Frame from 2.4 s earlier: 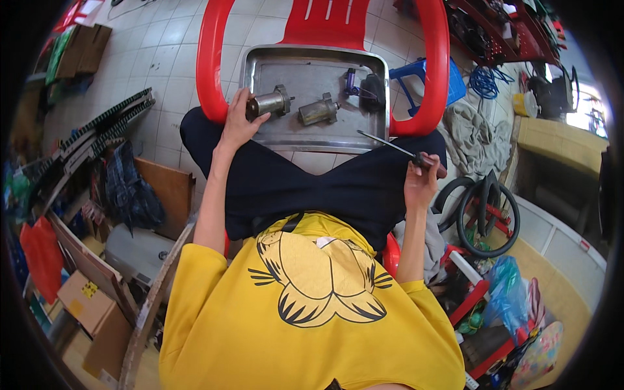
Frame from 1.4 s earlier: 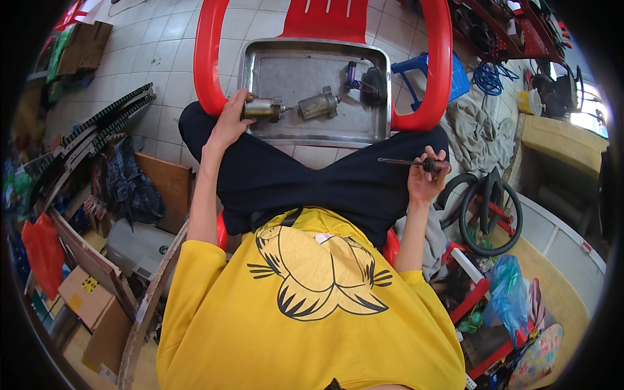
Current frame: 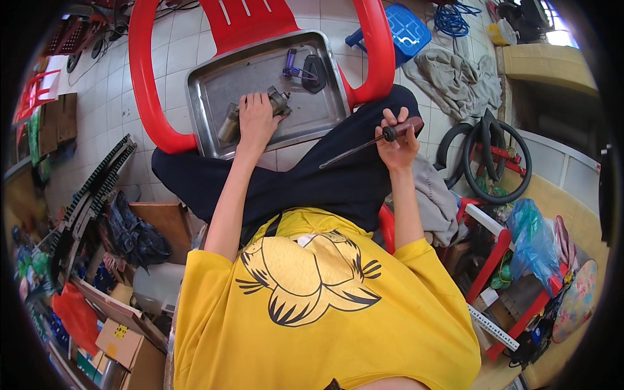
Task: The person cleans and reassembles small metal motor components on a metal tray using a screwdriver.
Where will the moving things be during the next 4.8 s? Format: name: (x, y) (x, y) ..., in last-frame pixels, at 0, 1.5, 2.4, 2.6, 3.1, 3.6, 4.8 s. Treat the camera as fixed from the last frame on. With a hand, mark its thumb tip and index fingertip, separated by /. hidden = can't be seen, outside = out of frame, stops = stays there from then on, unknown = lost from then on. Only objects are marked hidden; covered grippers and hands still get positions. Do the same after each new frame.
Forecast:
dark olive metal starter motor: (230, 125) (230, 125) (230, 125) (230, 125) (231, 118) (234, 116) (242, 114)
grey metal starter motor: (273, 103) (267, 128) (275, 115) (274, 116) (276, 123) stops
long screwdriver with red and black handle: (380, 137) (379, 130) (378, 133) (378, 132) (378, 135) (375, 131) (360, 119)
left hand: (282, 116)/(266, 100) (250, 120)/(274, 133) (288, 120)/(265, 117) (286, 124)/(264, 117) (246, 125)/(220, 117) (247, 121)/(227, 113) (234, 109)/(252, 109)
right hand: (412, 129)/(401, 120) (415, 126)/(403, 117) (409, 129)/(402, 120) (407, 130)/(401, 120) (407, 130)/(402, 122) (403, 126)/(399, 119) (388, 119)/(385, 109)

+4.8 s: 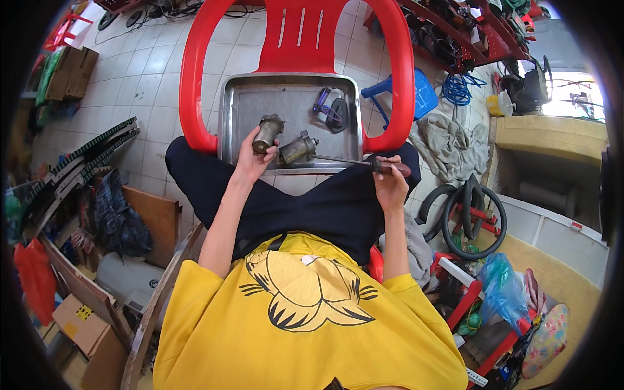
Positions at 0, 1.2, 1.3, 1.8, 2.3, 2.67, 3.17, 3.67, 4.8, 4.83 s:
dark olive metal starter motor: (267, 134) (269, 129) (272, 126) (286, 126) stops
grey metal starter motor: (297, 148) (297, 148) (297, 148) (297, 148) (297, 148) (297, 148) (302, 150) (299, 152) (244, 122) (244, 122)
long screwdriver with red and black handle: (370, 164) (367, 165) (368, 166) (368, 166) (368, 166) (368, 166) (369, 166) (353, 135) (285, 93) (285, 92)
left hand: (259, 127)/(274, 132) (280, 136)/(260, 141) (281, 134)/(261, 139) (297, 137)/(274, 139) (297, 134)/(276, 137) (296, 139)/(274, 140) (301, 164)/(283, 151) (298, 163)/(280, 148) (246, 122)/(236, 137) (246, 122)/(235, 138)
right hand: (394, 168)/(392, 159) (393, 169)/(392, 160) (394, 169)/(393, 161) (393, 169)/(392, 160) (393, 169)/(392, 160) (394, 169)/(393, 160) (394, 167)/(392, 159) (373, 147)/(372, 138) (297, 110)/(292, 98) (297, 110)/(291, 98)

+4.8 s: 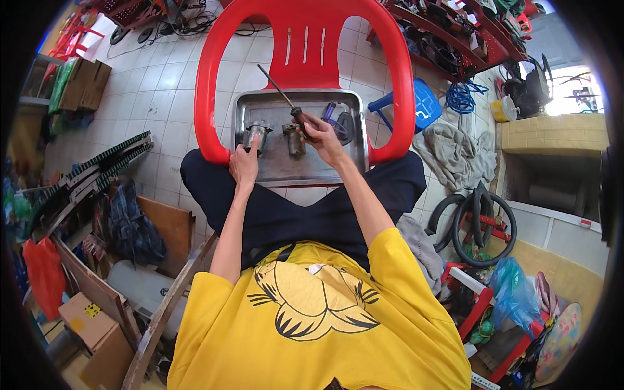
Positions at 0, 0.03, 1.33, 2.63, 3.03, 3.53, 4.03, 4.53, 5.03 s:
long screwdriver with red and black handle: (293, 107) (293, 107) (337, 118) (379, 162) (374, 164) (371, 164) (369, 166) (356, 158) (334, 133)
left hand: (257, 136)/(247, 151) (257, 136)/(247, 151) (289, 106)/(284, 104) (295, 146)/(297, 144) (301, 148)/(298, 143) (299, 147)/(297, 143) (297, 148)/(294, 143) (301, 151)/(293, 133) (292, 157)/(280, 149)
right hand: (305, 124)/(300, 112) (304, 123)/(299, 112) (352, 133)/(341, 125) (394, 177)/(410, 153) (393, 180)/(410, 154) (392, 183)/(409, 155) (386, 185)/(405, 157) (369, 175)/(382, 155) (341, 147)/(350, 128)

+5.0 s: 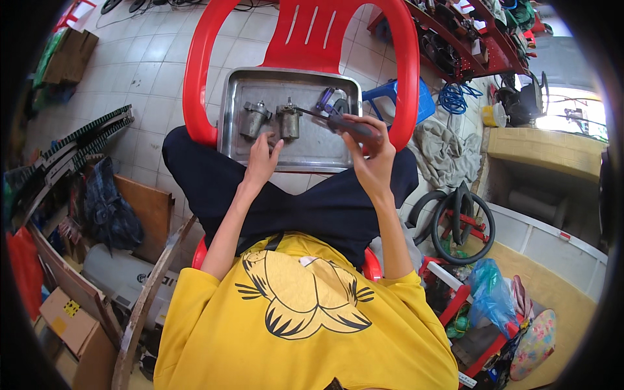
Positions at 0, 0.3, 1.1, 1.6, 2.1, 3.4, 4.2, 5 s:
long screwdriver with red and black handle: (337, 122) (329, 118) (332, 117) (317, 93) (305, 88) (351, 117) (345, 112) (345, 108)
left hand: (283, 140)/(271, 131) (293, 134)/(278, 129) (295, 134)/(278, 131) (299, 134)/(277, 126) stops
right hand: (344, 137)/(355, 119) (333, 130)/(343, 112) (336, 128)/(346, 110) (306, 97)/(319, 81) (296, 101)/(307, 77) (355, 130)/(371, 110) (350, 121)/(368, 99) (346, 109)/(351, 96)

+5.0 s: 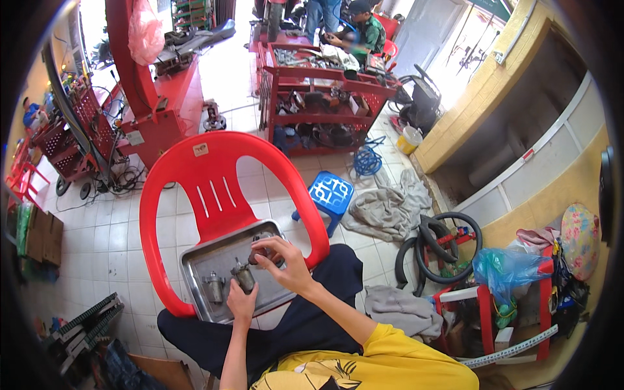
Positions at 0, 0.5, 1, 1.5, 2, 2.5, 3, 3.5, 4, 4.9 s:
long screwdriver with red and black handle: (256, 257) (255, 253) (251, 250) (250, 252) (250, 255) (246, 253) (244, 254) (241, 254) (243, 256) (246, 252)
right hand: (258, 258)/(255, 247) (249, 258)/(250, 243) (248, 257)/(248, 239) (247, 258)/(245, 244) (248, 258)/(245, 243) (249, 251)/(240, 241) (241, 254)/(240, 243) (243, 253)/(241, 244) (243, 252)/(244, 240) (247, 245)/(246, 236)

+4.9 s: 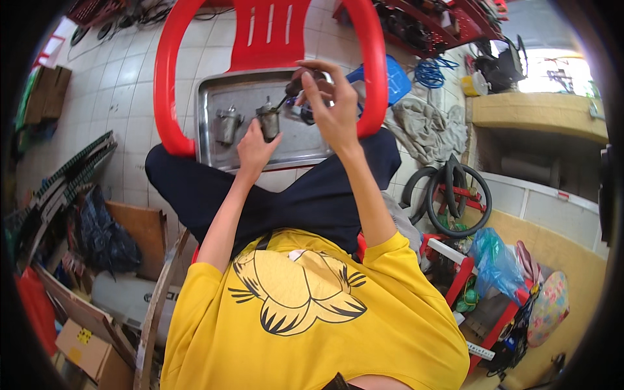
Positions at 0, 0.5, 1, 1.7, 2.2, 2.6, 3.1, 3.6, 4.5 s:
long screwdriver with red and black handle: (294, 87) (293, 91) (293, 92) (298, 98) (308, 98) (303, 96) (302, 97) (296, 96) (290, 98)
right hand: (300, 79)/(303, 68) (303, 82)/(310, 65) (306, 84)/(307, 68) (301, 90)/(314, 78) (303, 94)/(317, 80) (308, 95)/(314, 83) (301, 97)/(320, 83) (299, 104)/(310, 82) (286, 107)/(292, 83)

